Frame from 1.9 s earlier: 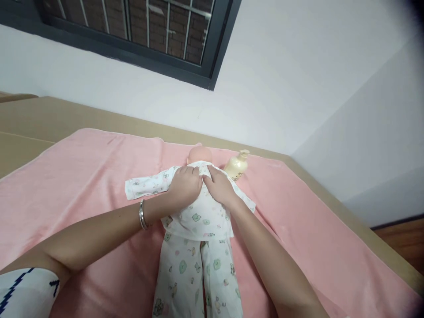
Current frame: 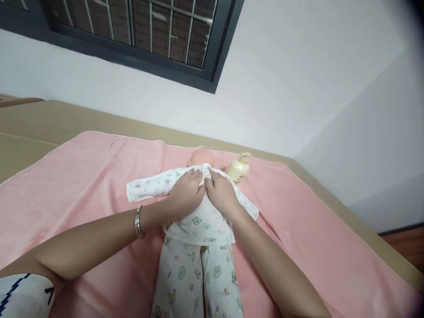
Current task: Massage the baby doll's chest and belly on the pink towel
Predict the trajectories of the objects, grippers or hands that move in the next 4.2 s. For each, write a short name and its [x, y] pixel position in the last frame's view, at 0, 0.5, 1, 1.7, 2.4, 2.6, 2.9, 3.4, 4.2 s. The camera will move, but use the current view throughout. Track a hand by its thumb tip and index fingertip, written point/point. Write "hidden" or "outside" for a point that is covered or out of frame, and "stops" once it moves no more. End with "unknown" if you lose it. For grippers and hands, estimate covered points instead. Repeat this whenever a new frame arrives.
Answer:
left hand: [202, 183]/[204, 174] [200, 177]/[198, 170] [199, 176]/[197, 176] [199, 174]/[198, 177] [201, 180]/[203, 173] [200, 173]/[202, 171] [203, 185]/[208, 176] [203, 183]/[204, 172] [200, 175]/[199, 171]
right hand: [208, 178]/[206, 175] [206, 176]/[205, 171] [208, 177]/[209, 176] [208, 175]/[211, 178] [209, 175]/[207, 175] [205, 183]/[203, 183] [208, 176]/[208, 168] [209, 177]/[206, 170] [208, 175]/[207, 176]

